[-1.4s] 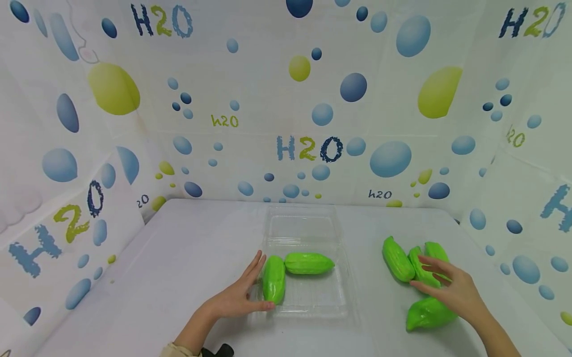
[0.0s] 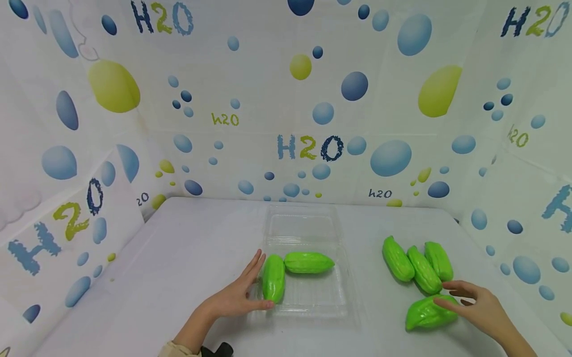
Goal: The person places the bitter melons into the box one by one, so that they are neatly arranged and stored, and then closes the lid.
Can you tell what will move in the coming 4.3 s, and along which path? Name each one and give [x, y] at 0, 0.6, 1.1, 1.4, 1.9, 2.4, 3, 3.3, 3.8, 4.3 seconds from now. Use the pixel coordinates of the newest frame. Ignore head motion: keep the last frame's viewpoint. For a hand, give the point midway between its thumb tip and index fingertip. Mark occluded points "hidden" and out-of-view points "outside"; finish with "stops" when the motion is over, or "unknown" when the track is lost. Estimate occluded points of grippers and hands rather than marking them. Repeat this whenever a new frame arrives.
green bitter melon: [432, 312] [432, 312] [433, 312] [432, 312] [431, 306] [426, 297] [415, 286] [408, 282] [398, 275] [385, 272]
right hand: [432, 291] [429, 300] [428, 304] [428, 304] [426, 299] [421, 291] [409, 281] [403, 277] [393, 270] [379, 267]

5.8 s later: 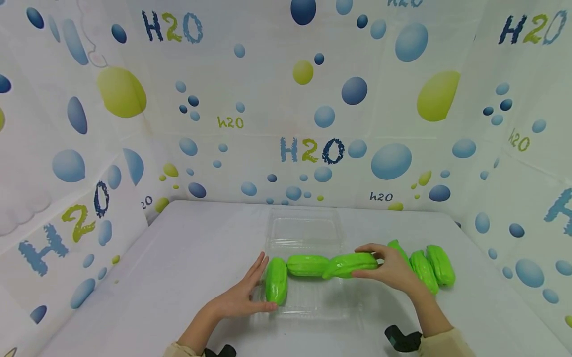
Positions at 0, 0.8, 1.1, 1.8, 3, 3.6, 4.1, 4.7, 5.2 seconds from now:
green bitter melon: [351, 265] [330, 264] [323, 265] [314, 272] [311, 282] stops
right hand: [347, 262] [325, 262] [319, 262] [309, 271] [308, 282] [308, 282] [306, 276] [311, 263] [322, 252]

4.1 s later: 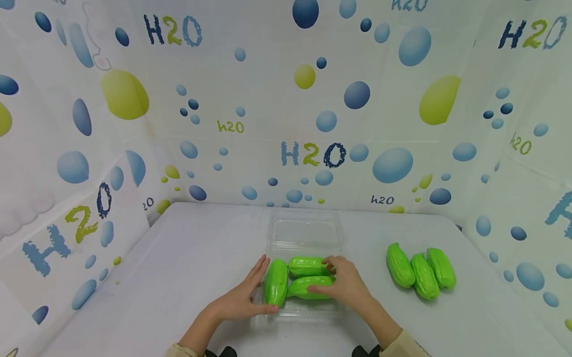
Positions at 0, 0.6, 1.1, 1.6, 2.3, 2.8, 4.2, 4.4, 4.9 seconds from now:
right hand: [307, 278] [312, 265] [324, 254] [341, 249] [372, 246] [384, 246] [426, 250] [432, 251] [439, 255]

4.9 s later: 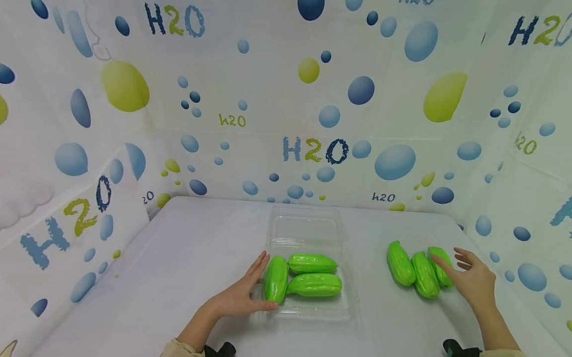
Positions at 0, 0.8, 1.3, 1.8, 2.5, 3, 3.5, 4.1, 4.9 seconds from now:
green bitter melon: [440, 265] [440, 265] [442, 266] [445, 266] [445, 262] [443, 257] [436, 252] [424, 246] [402, 244]
right hand: [440, 254] [440, 258] [438, 259] [441, 265] [441, 262] [439, 257] [432, 252] [421, 246] [401, 244]

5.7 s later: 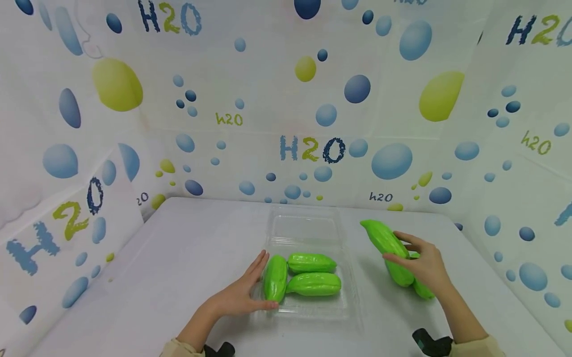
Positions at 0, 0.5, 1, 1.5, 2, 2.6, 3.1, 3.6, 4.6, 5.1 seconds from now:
green bitter melon: [385, 241] [378, 240] [366, 242] [356, 246] [345, 255] [331, 268] [320, 284] [318, 288] [316, 293] [317, 295]
right hand: [384, 243] [376, 242] [364, 245] [353, 250] [342, 259] [329, 270] [320, 285] [318, 289] [316, 290] [322, 278]

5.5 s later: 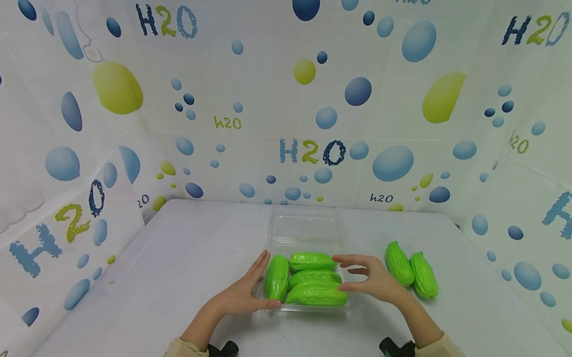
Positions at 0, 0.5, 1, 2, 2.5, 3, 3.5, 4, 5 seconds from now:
right hand: [330, 271] [344, 263] [358, 260] [383, 259] [398, 259] [408, 261] [413, 263] [417, 264] [414, 275]

